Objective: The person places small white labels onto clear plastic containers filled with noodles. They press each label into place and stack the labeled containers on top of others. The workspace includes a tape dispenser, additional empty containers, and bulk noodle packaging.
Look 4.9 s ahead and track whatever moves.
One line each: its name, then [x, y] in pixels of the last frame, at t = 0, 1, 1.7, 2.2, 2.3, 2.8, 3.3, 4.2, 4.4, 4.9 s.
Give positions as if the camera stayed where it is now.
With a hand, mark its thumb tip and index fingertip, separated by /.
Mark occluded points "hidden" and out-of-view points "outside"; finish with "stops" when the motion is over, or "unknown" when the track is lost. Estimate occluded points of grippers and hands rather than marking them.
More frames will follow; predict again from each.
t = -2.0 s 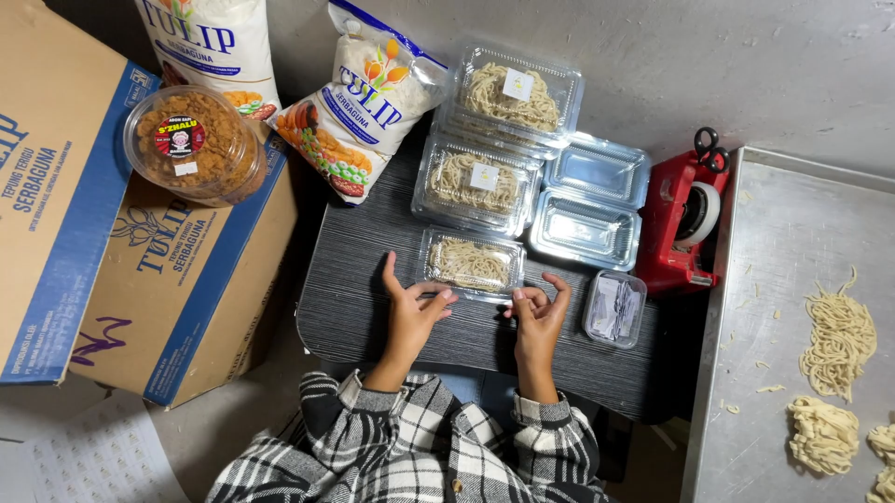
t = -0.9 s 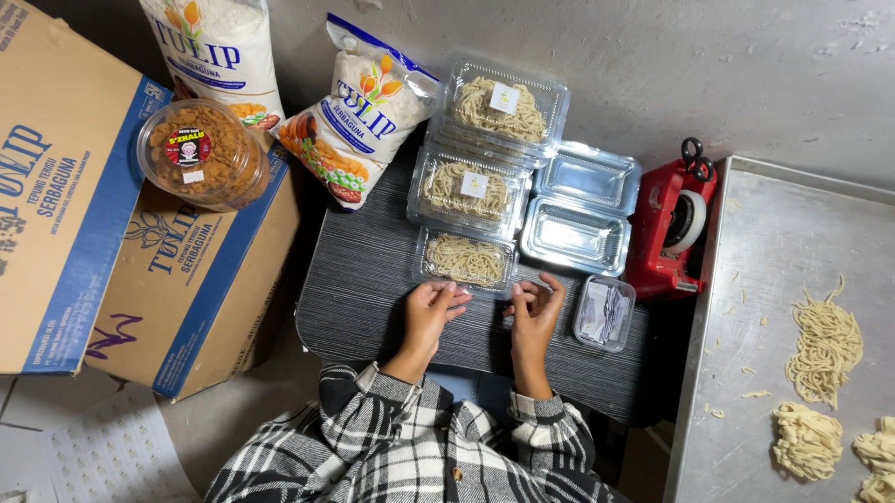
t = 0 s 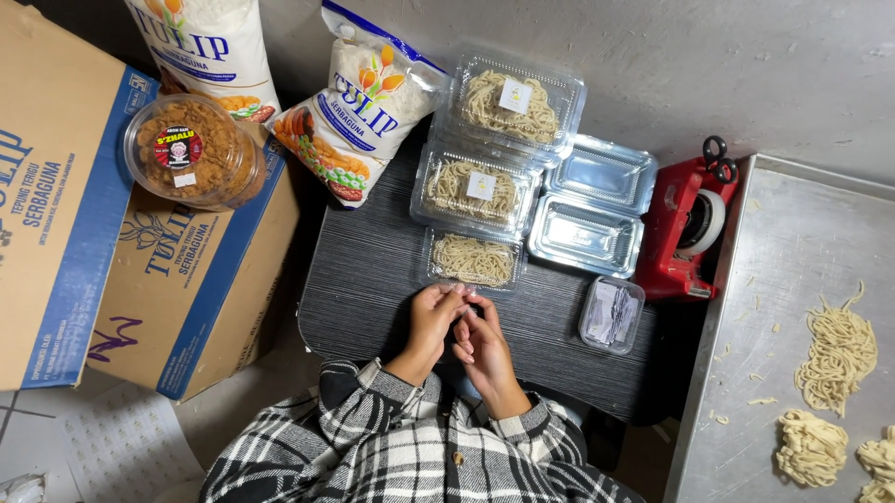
right hand: [470, 313]/[472, 299] [477, 302]/[476, 303] [475, 297]/[470, 307] [473, 300]/[467, 316] [473, 301]/[467, 316] [481, 316]/[474, 321] [481, 307]/[468, 303] [477, 311]/[477, 304] [472, 311]/[474, 302] [473, 307]/[466, 305]

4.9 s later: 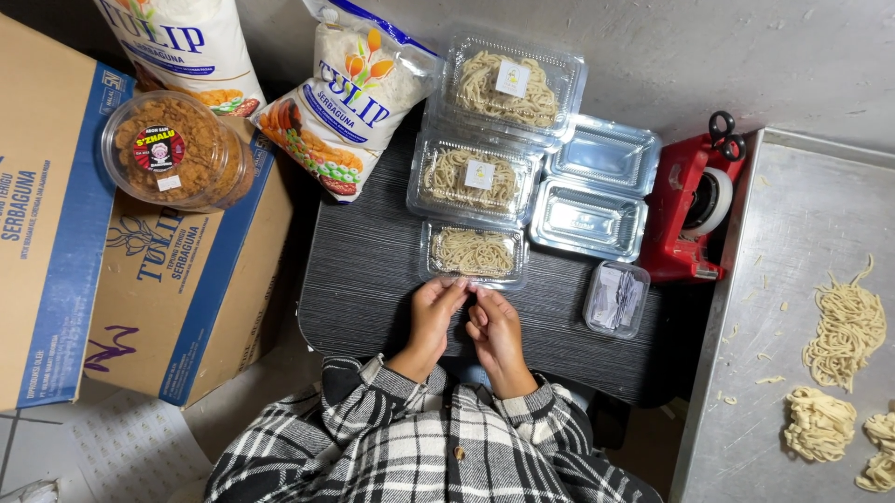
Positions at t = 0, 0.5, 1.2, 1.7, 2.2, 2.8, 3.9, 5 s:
small clear plastic container of noodles: [474, 253] [474, 253] [472, 252] [472, 250] [495, 255] stops
left hand: [463, 277]/[462, 283] [462, 278]/[462, 283] [462, 277]/[458, 282] [459, 279]/[457, 282] [461, 276]/[462, 273] [437, 266]/[437, 269] [447, 271]/[449, 272] [447, 271]/[446, 273]
right hand: [479, 292]/[471, 290] [479, 292]/[472, 291] [479, 296]/[473, 291] [473, 287]/[470, 287] [558, 298]/[561, 296] [726, 271]/[737, 261] [746, 262]/[754, 264] [746, 277]/[786, 269]

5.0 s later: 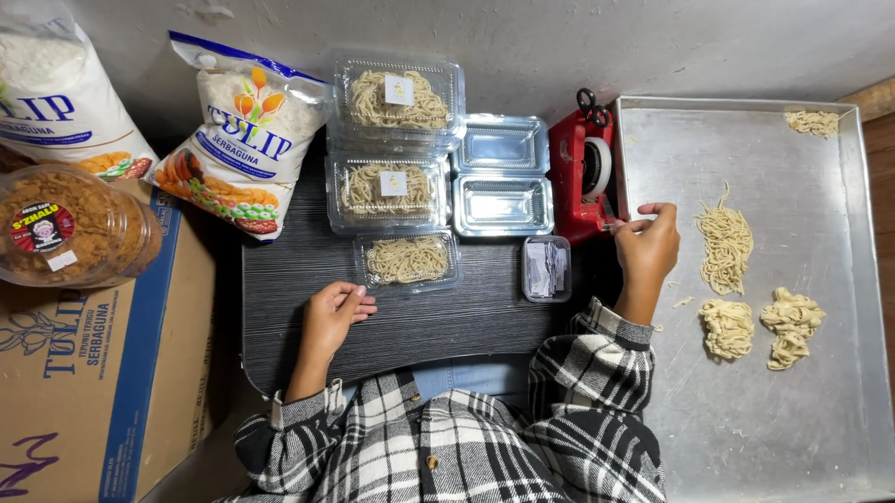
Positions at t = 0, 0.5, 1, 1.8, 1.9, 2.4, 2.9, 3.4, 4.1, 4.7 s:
left hand: [362, 289]/[364, 290] [363, 288]/[365, 291] [359, 289]/[361, 292] [348, 290]/[349, 292] [348, 291]/[349, 293] [350, 290]/[352, 291] [350, 290]/[351, 293] [348, 290]/[350, 292] [349, 293]/[345, 289] [408, 305]/[407, 297]
right hand: [617, 227]/[643, 213] [621, 239]/[640, 225] [578, 265]/[587, 263] [594, 240]/[592, 237] [595, 240]/[592, 238] [595, 235]/[594, 239] [595, 235]/[594, 238] [594, 235]/[594, 237] [466, 289]/[459, 283] [415, 301]/[411, 299]

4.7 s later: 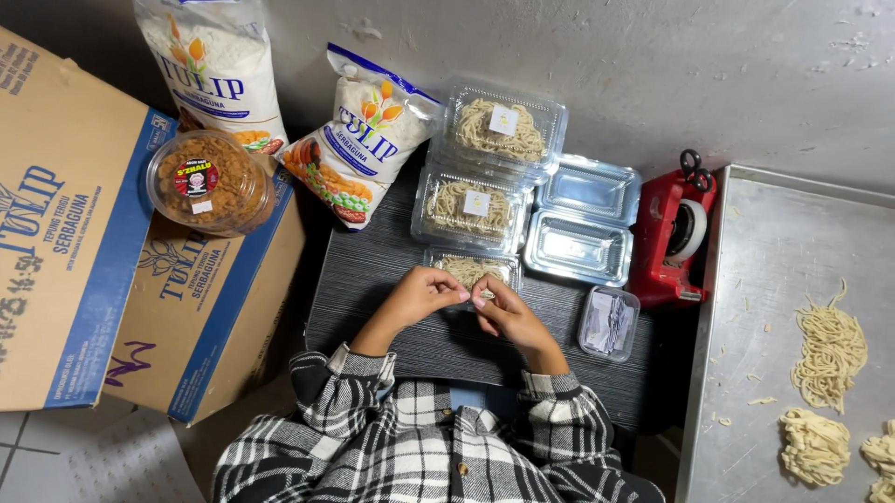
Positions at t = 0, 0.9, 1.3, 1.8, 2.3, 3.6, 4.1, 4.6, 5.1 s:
left hand: [469, 299]/[470, 292] [415, 293]/[401, 269] [416, 285]/[409, 275] [413, 285]/[409, 272] [411, 286]/[408, 272] [412, 282]/[408, 267] [414, 282]/[408, 268] [418, 283]/[416, 262] [417, 281]/[415, 270]
right hand: [476, 299]/[472, 297] [500, 287]/[506, 287] [500, 290]/[507, 292] [499, 288]/[505, 290] stops

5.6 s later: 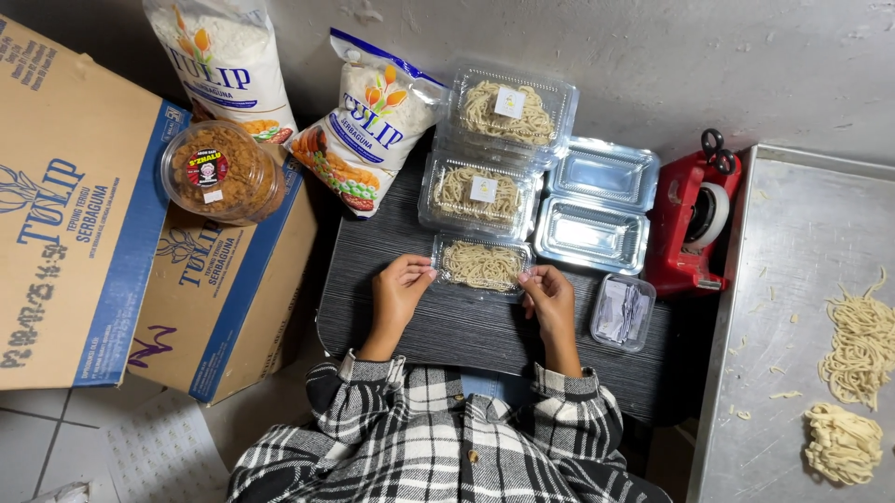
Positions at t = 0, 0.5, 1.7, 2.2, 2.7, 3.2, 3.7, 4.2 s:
right hand: [520, 275]/[526, 276] [519, 275]/[525, 276] [516, 275]/[523, 277] [529, 272]/[523, 280] [562, 286]/[561, 280] [616, 319]/[623, 309] [624, 308]/[631, 301] [631, 308]/[635, 304]

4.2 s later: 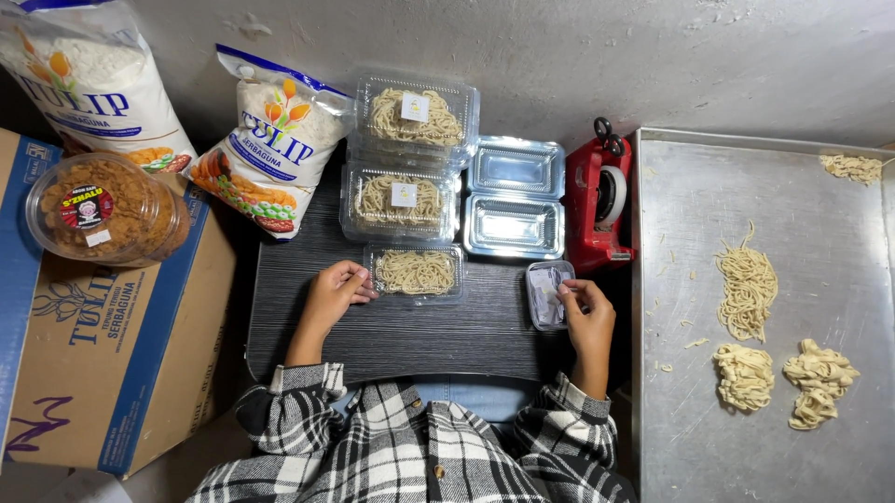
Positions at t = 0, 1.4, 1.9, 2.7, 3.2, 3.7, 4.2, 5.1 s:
small white label: [564, 289] [425, 276] [423, 276] [428, 276] [480, 273] [557, 284] hidden hidden
left hand: [365, 272]/[369, 276] [373, 278]/[375, 279] [369, 278]/[371, 281] [370, 275]/[373, 277] [369, 272]/[372, 276] [367, 271]/[371, 274] [368, 272]/[371, 275] [392, 293]/[399, 292]
right hand: [560, 287]/[563, 283] [440, 290]/[430, 279] [425, 301]/[424, 278] [423, 277]/[453, 270] [488, 274]/[495, 271] [555, 288]/[574, 281] [468, 270]/[462, 277] [467, 303]/[471, 298]

